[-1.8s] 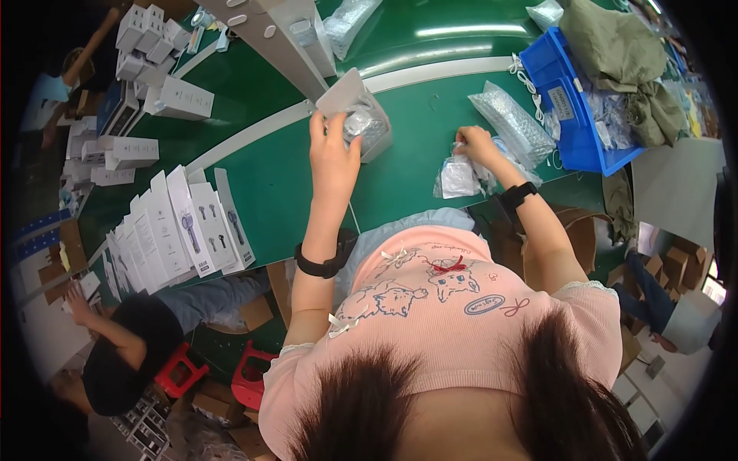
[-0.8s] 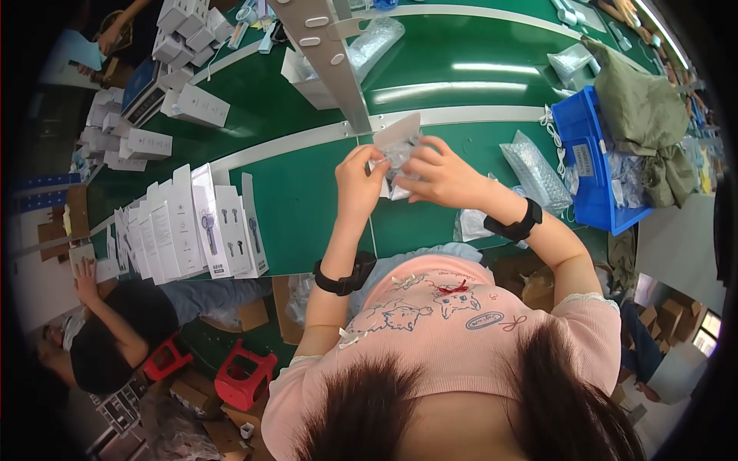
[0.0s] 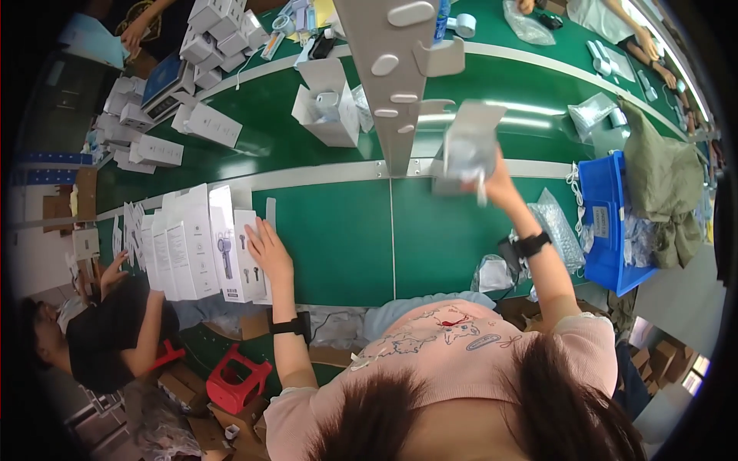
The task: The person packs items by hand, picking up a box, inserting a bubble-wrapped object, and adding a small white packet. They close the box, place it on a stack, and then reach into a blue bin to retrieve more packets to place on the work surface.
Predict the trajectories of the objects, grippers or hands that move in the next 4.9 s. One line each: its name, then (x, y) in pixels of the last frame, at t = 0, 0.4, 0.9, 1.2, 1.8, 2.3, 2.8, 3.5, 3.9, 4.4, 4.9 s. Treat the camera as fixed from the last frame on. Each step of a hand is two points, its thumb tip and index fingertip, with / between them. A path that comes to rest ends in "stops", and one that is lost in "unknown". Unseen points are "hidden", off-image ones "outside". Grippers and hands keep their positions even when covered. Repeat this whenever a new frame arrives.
white product box: (466, 152) (485, 56) (473, 79) (464, 95) (442, 136) stops
white product box: (265, 254) (270, 245) (318, 258) (325, 259) (361, 266) (380, 270) (429, 252) (424, 234) (424, 235) (419, 219) (582, 104)
white product box: (247, 256) (252, 249) (291, 236) (298, 230) (304, 229) (304, 229) (304, 229) (304, 229) (304, 229) (310, 219) (313, 226)
bubble-wrapped handheld fan: (467, 152) (489, 58) hidden hidden hidden hidden hidden hidden hidden hidden hidden
bubble-wrapped handheld fan: (363, 109) (363, 109) (344, 94) (344, 102) (461, 211) (471, 231) (488, 237) (436, 246) (431, 248) (429, 225) (588, 99)
small white cable packet: hidden hidden hidden hidden hidden (530, 294) (530, 294) (521, 263) (454, 268) (438, 248) hidden
left hand: (279, 244)/(266, 221) (279, 235)/(276, 211) (349, 243)/(351, 221) (343, 244)/(324, 222) (376, 268)/(358, 240) (388, 275)/(382, 238) (448, 268)/(424, 250) (438, 263)/(416, 243) (418, 249)/(411, 246) (329, 229)/(306, 201) (482, 171)/(478, 134)
right hand: (462, 188)/(478, 131) (483, 84)/(514, 55) (365, 90)/(352, 66) (380, 114)/(370, 98) (465, 234)/(478, 206) (471, 231)/(457, 230) (503, 219)/(534, 196) (514, 251)/(521, 232) (458, 269)/(456, 265) (433, 262)/(439, 194) (569, 105)/(599, 101)

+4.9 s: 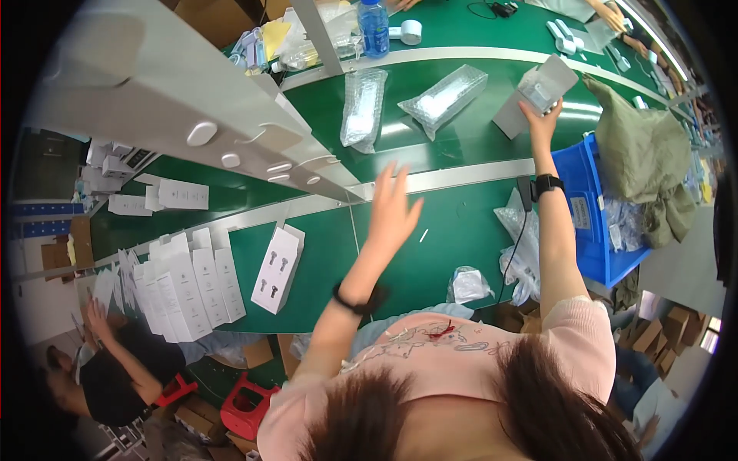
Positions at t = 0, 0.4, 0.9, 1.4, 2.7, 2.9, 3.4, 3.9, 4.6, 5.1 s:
white product box: (534, 98) (505, 98) stops
white product box: (278, 267) (278, 267) (278, 267) (343, 273) (385, 259) (404, 262) (398, 258) (391, 267) (385, 273) (440, 168)
white product box: hidden hidden hidden hidden hidden hidden hidden hidden (194, 341) (184, 305)
bubble-wrapped handheld fan: (537, 92) (500, 90) (500, 90) hidden hidden hidden hidden hidden hidden hidden
bubble-wrapped handheld fan: (363, 109) (363, 109) (333, 102) (436, 213) (396, 284) (413, 288) (401, 284) (390, 280) (381, 287) (450, 169)
bubble-wrapped handheld fan: (444, 99) (437, 122) (457, 177) (475, 247) stops
small white cable packet: (469, 285) (469, 285) (469, 285) (469, 285) (469, 285) (458, 289) (400, 259) (386, 282) (392, 267) hidden
left hand: (420, 201)/(407, 165) (450, 165)/(434, 130) (315, 259)/(301, 237) (352, 289)/(330, 254) (404, 296)/(371, 287) (409, 300)/(387, 284) (386, 281)/(381, 273) (370, 280)/(364, 279) (336, 284)/(325, 271) (189, 306)/(167, 283)
right hand: (518, 104)/(553, 90) (509, 100)/(515, 69) (313, 121)/(334, 87) (462, 176)/(454, 156) (453, 309)/(441, 294) (464, 305)/(455, 295) (417, 294)/(421, 291) (402, 330)/(387, 319) (399, 326)/(379, 317) (431, 211)/(445, 159)

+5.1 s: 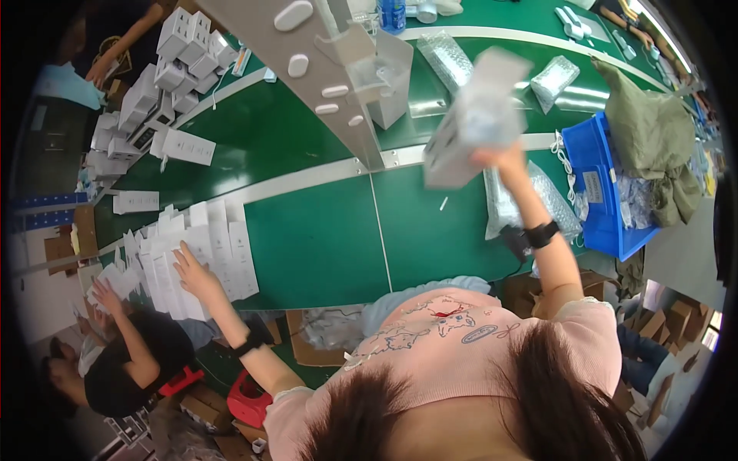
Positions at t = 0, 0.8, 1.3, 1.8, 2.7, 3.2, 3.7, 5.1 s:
white product box: (475, 121) (290, 98) stops
white product box: (198, 265) (363, 241) (432, 202) (465, 242) (445, 282) (428, 285) (469, 162) (556, 191)
white product box: hidden hidden hidden hidden hidden (223, 303) (202, 270) (380, 236)
bubble-wrapped handheld fan: (489, 118) (496, 30) hidden hidden hidden hidden hidden hidden
bubble-wrapped handheld fan: (445, 60) (427, 64) (502, 145) (435, 213) (423, 230) (416, 227) (496, 142) hidden
bubble-wrapped handheld fan: (553, 81) (553, 81) (553, 81) (553, 81) (553, 81) (553, 81) (553, 81) (481, 111)
small white cable packet: hidden hidden hidden (547, 261) (459, 271) (427, 260) (503, 166) hidden
left hand: (203, 268)/(180, 242) (366, 241)/(354, 209) (433, 230)/(413, 199) (447, 237)/(410, 229) (414, 240)/(405, 239) (392, 238)/(385, 228) (226, 252)/(196, 241) (388, 243)/(362, 205)
right hand: (472, 156)/(481, 113) (424, 62)/(425, 34) (510, 124)/(508, 101) (470, 238)/(473, 221) (473, 242)/(470, 246) (445, 269)/(441, 212) (481, 187)/(494, 148) (495, 100)/(500, 73)

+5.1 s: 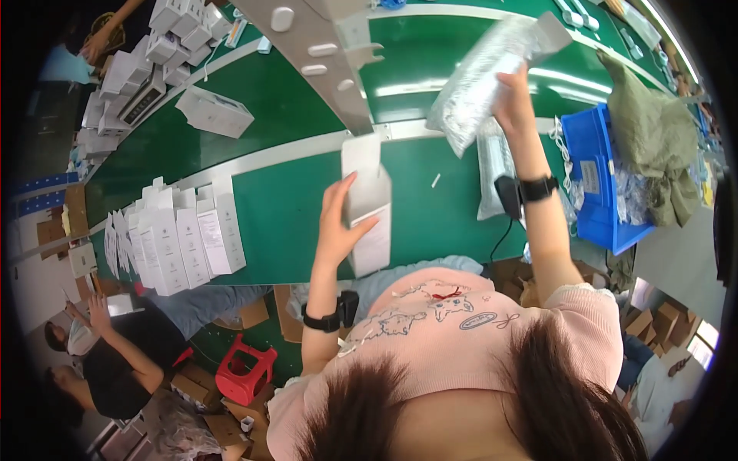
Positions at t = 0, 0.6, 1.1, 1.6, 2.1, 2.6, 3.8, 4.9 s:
white product box: (367, 207) (449, 191) (438, 213) (429, 215) (420, 223) (406, 184) (291, 78) (291, 78)
white product box: hidden hidden hidden hidden (236, 273) (218, 221) (407, 200) (435, 202)
bubble-wrapped handheld fan: (492, 171) (492, 171) (492, 171) (492, 171) (492, 171) (492, 171) (498, 168) (432, 208)
bubble-wrapped handheld fan: (479, 84) (478, 193) (442, 219) (436, 235) (419, 235) (412, 185) hidden hidden
small white cable packet: hidden (553, 249) (533, 228) (517, 247) (418, 265) (420, 204) hidden hidden
left hand: (375, 216)/(348, 175) (449, 212)/(421, 196) (439, 236)/(409, 212) (418, 223)/(408, 217) (403, 219)/(395, 216) (238, 221)/(214, 205) (402, 206)/(377, 161) (435, 227)/(405, 206)
right hand: (494, 72)/(500, 47) (468, 199)/(481, 172) (529, 226)/(529, 212) (525, 219)/(537, 216) (424, 250)/(423, 243) (425, 213)/(434, 147) (494, 147)/(508, 118) (534, 229)/(557, 223)

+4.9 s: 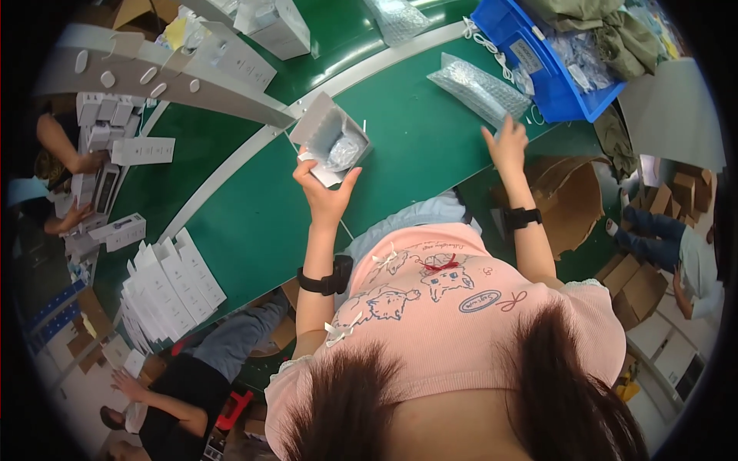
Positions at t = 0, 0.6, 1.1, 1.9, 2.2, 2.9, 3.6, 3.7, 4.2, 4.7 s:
white product box: (331, 141) (323, 146) (318, 159) outside (242, 27) stops
white product box: hidden hidden hidden (252, 207) (293, 203) (262, 156) (307, 119) (311, 108) (362, 116) (331, 146)
bubble-wrapped handheld fan: (343, 150) (331, 148) (320, 162) outside outside outside hidden hidden hidden hidden
bubble-wrapped handheld fan: (398, 18) (398, 18) (398, 18) (398, 18) (398, 18) (341, 60) (315, 80) (338, 74) (376, 115) (342, 155)
small white cable packet: (503, 141) (342, 158) (326, 176) hidden hidden hidden hidden hidden hidden hidden
left hand: (358, 167)/(312, 159) (320, 154)/(310, 159) (254, 193)/(227, 186) (279, 221)/(237, 198) (291, 199)/(257, 178) (282, 172)/(241, 143) (343, 128)/(288, 135) (348, 125)/(294, 129) (388, 144)/(341, 138) (359, 175)/(315, 159)
right hand: (489, 132)/(511, 116) (363, 166)/(354, 158) (361, 183)/(321, 159) outside (380, 13)/outside (345, 34)/(338, 12) (326, 108)/(336, 62) (342, 98)/(348, 55) (464, 68)/(454, 47) (523, 80)/(521, 76)

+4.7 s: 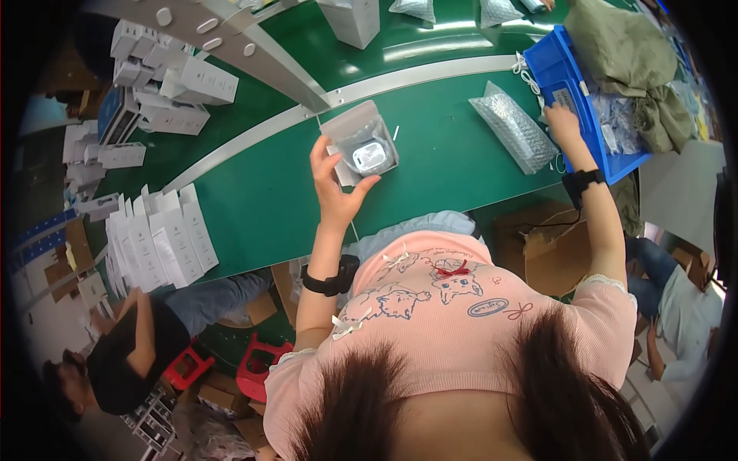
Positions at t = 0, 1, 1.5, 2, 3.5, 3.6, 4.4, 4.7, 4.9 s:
white product box: (360, 144) (349, 151) (476, 12) outside (393, 2) stops
white product box: hidden (270, 215) (306, 184) (386, 133) (386, 133) (386, 133) (386, 133) (388, 144) (386, 150)
bubble-wrapped handheld fan: (369, 156) (351, 150) (487, 23) outside outside stops
small white cable packet: (545, 113) (360, 173) (485, 29) hidden hidden hidden hidden hidden hidden
bunch of small white packets: hidden hidden hidden hidden (615, 92) (616, 91) (604, 106) (631, 100) (615, 63)
left hand: (379, 178)/(341, 153) (337, 181)/(326, 155) (312, 208)/(294, 155) (415, 46)/(395, 5) (592, 121)/(589, 100) (592, 127)/(588, 108) (530, 129)/(523, 107) (437, 117)/(420, 93) (416, 135)/(395, 107)
right hand: (550, 119)/(549, 115) (377, 184)/(366, 145) (465, 47)/(492, 15) outside (588, 78)/(603, 70) (585, 75)/(603, 67) (609, 86)/(608, 81) (633, 99)/(632, 89) (621, 96)/(628, 79)

